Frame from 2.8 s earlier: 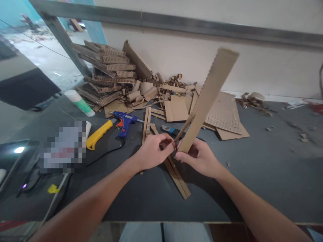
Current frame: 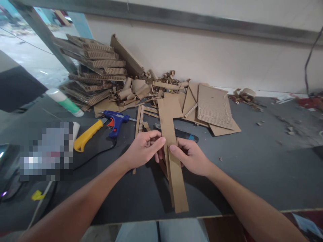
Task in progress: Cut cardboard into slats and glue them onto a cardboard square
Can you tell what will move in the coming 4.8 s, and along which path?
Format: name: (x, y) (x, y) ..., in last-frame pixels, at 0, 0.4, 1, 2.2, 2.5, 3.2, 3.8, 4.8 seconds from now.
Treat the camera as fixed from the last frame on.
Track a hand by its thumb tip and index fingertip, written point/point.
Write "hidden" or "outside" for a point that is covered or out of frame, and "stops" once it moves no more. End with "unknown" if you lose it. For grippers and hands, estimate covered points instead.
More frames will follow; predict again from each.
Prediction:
wide cardboard strip: (173, 155) (171, 161) (173, 163) (174, 169) (173, 171) (173, 176) (174, 182) (176, 183)
left hand: (168, 140)/(164, 148) (170, 147)/(168, 150) (170, 151)/(168, 151) (171, 146)/(166, 147) (170, 149)/(165, 149) (171, 150)/(169, 151) (169, 152)/(168, 153) (174, 154)/(170, 149)
right hand: (169, 145)/(168, 154) (169, 143)/(171, 151) (169, 144)/(174, 152) (167, 150)/(169, 159) (167, 152)/(169, 161) (170, 144)/(175, 153) (170, 144)/(170, 155) (169, 147)/(168, 157)

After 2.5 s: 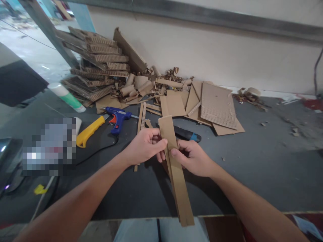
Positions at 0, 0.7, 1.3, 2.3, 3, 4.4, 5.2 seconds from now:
wide cardboard strip: (176, 169) (176, 174) (176, 180) (179, 181) (176, 178) (176, 175) (177, 179)
right hand: (170, 150)/(171, 159) (174, 142)/(178, 151) (173, 142)/(172, 153) (172, 145)/(170, 155) (170, 145)/(171, 155) (172, 144)/(181, 152) (173, 143)/(179, 152)

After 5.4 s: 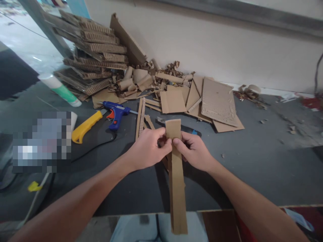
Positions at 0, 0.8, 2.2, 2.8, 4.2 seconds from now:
wide cardboard strip: (177, 175) (180, 180) (182, 184) (179, 187) (180, 189)
left hand: (171, 141)/(165, 147) (173, 142)/(170, 143) (174, 140)/(172, 142) (174, 143)/(170, 145) (173, 142)/(171, 148)
right hand: (173, 140)/(178, 149) (173, 143)/(171, 152) (175, 139)/(171, 149) (173, 138)/(183, 147) (174, 138)/(181, 149)

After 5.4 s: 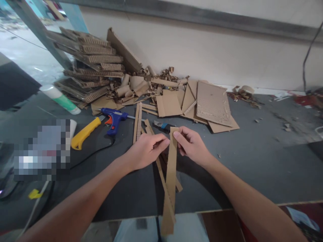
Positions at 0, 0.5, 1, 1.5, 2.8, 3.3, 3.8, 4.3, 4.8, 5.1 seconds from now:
wide cardboard strip: (171, 178) (167, 162) (175, 136) (174, 125) (171, 130) (171, 133) (171, 133) (175, 133) (174, 138) (174, 141)
narrow cardboard slat: (163, 178) (150, 172) (153, 166) stops
left hand: (169, 142)/(167, 148) (173, 153)/(169, 154) (171, 146)/(169, 147) (170, 141)/(168, 143) (169, 139)/(167, 141) (171, 145)/(168, 144) (169, 140)/(166, 143) (169, 137)/(169, 141) (169, 140)/(169, 144) (171, 147)/(166, 149)
right hand: (174, 132)/(179, 141) (186, 122)/(187, 131) (181, 126)/(182, 132) (172, 135)/(175, 140) (171, 137)/(175, 145) (170, 141)/(178, 149) (171, 138)/(176, 146) (175, 140)/(172, 130) (172, 143)/(170, 135) (170, 146)/(170, 139)

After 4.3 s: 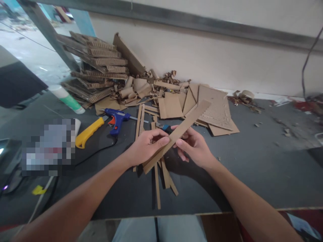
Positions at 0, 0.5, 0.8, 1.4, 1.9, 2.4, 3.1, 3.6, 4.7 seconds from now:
wide cardboard strip: (177, 135) (175, 140) (176, 142) (184, 138) (187, 139) (189, 138) (174, 131) (173, 128) (170, 126)
black and blue utility knife: (171, 130) (171, 130) (171, 130) (171, 130) (171, 130) (171, 130) (184, 136) (208, 111) (185, 128)
left hand: (171, 139)/(170, 142) (171, 142)/(170, 146) (172, 148)/(167, 150) (171, 143)/(172, 144) (169, 141)/(173, 141) (171, 148)/(174, 138) (161, 134)/(162, 125) (161, 133)/(161, 124) (155, 133)/(159, 126)
right hand: (176, 141)/(174, 132) (173, 145)/(172, 137) (172, 148)/(172, 141) (173, 148)/(175, 139) (172, 146)/(175, 139) (173, 146)/(176, 138) (183, 138)/(186, 131) (218, 109)/(217, 116) (192, 126)/(199, 121)

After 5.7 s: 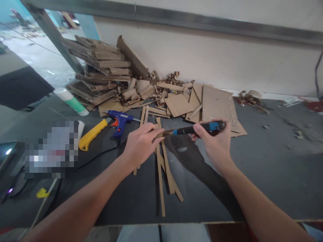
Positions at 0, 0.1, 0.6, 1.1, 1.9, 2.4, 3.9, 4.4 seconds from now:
black and blue utility knife: (197, 128) (208, 123) (204, 127) (214, 122) (201, 128) (225, 121) (210, 125) (210, 128)
right hand: (197, 125)/(216, 122) (206, 119)/(227, 119) (204, 122)/(224, 121) (211, 118)/(235, 118) (199, 124)/(220, 122) (222, 114)/(246, 115) (207, 121)/(230, 123) (212, 123)/(227, 124)

